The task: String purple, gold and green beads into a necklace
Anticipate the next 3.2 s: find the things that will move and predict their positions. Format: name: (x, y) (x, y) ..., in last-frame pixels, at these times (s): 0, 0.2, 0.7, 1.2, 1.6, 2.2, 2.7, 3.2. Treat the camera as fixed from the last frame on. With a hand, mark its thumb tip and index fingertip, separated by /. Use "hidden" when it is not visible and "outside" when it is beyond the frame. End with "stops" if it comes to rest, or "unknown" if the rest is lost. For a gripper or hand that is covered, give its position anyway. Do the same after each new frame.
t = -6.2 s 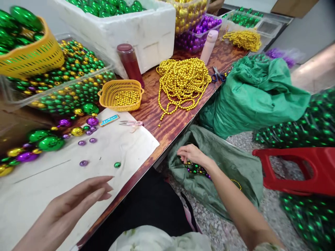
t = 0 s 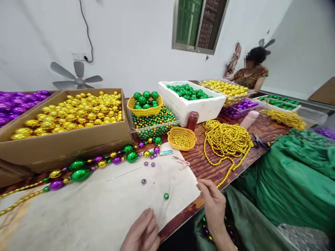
gold bead strand: (226, 176) (220, 186) (206, 183) (209, 181) (190, 188) (214, 181) (216, 180) (193, 186)
right hand: (201, 183)/(199, 182) (184, 187)/(181, 189) (169, 191)/(167, 198) (177, 182)/(174, 181) (193, 169)/(191, 175) (193, 182)/(192, 185) (198, 175)/(192, 168) (203, 172)/(198, 170)

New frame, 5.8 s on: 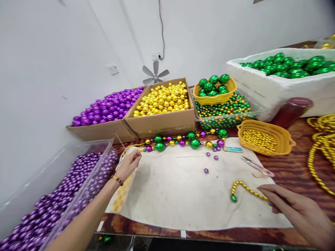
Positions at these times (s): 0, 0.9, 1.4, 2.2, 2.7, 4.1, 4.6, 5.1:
gold bead strand: (251, 191) (276, 193) (287, 196) outside (327, 210) (284, 193) outside outside
white thread: (126, 151) (207, 154) (205, 166) (207, 165) (205, 166) (281, 170) (259, 157) (207, 156)
left hand: (140, 157)/(140, 158) (260, 173)/(256, 176) (259, 176)/(255, 180) (260, 170)/(258, 171) (259, 171)/(261, 177) (268, 171)/(268, 181) (268, 148)/(265, 152) (266, 169)/(263, 175)
right hand: (263, 192)/(258, 188) (267, 176)/(266, 179) (297, 169)/(284, 164) (277, 177)/(264, 163) (262, 182)/(254, 166) (308, 157)/(308, 163) (269, 163)/(254, 165) (252, 182)/(252, 186)

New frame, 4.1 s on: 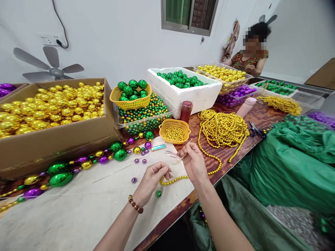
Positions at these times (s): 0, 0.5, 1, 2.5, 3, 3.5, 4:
gold bead strand: (179, 178) (200, 180) (210, 178) (71, 239) outside outside outside
white thread: (177, 161) (159, 158) (114, 176) hidden hidden outside outside
left hand: (170, 166)/(172, 173) (160, 149)/(160, 153) (167, 165)/(166, 171) unknown
right hand: (186, 146)/(188, 150) (166, 160)/(160, 165) (161, 181)/(162, 184) (196, 174)/(192, 174) (155, 250)/(154, 247) outside outside

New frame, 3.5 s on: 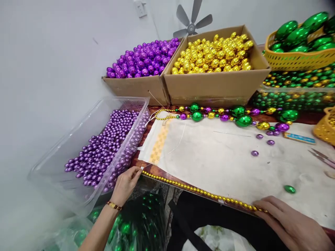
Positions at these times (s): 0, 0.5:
gold bead strand: (196, 190) (182, 183)
white thread: (162, 167) (150, 164)
right hand: (259, 213)/(252, 204) (234, 200)/(229, 198)

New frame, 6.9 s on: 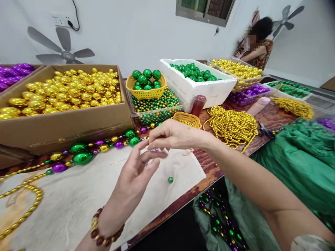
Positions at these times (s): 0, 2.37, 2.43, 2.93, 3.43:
pink thread snips: hidden (207, 170) (206, 167) (158, 208) (153, 204)
white thread: (146, 144) hidden (103, 186) (99, 212) (97, 221)
right hand: (153, 145)/(157, 152) (207, 164)/(202, 162) (206, 164)/(201, 161) (167, 206)/(160, 200) (163, 205)/(157, 204)

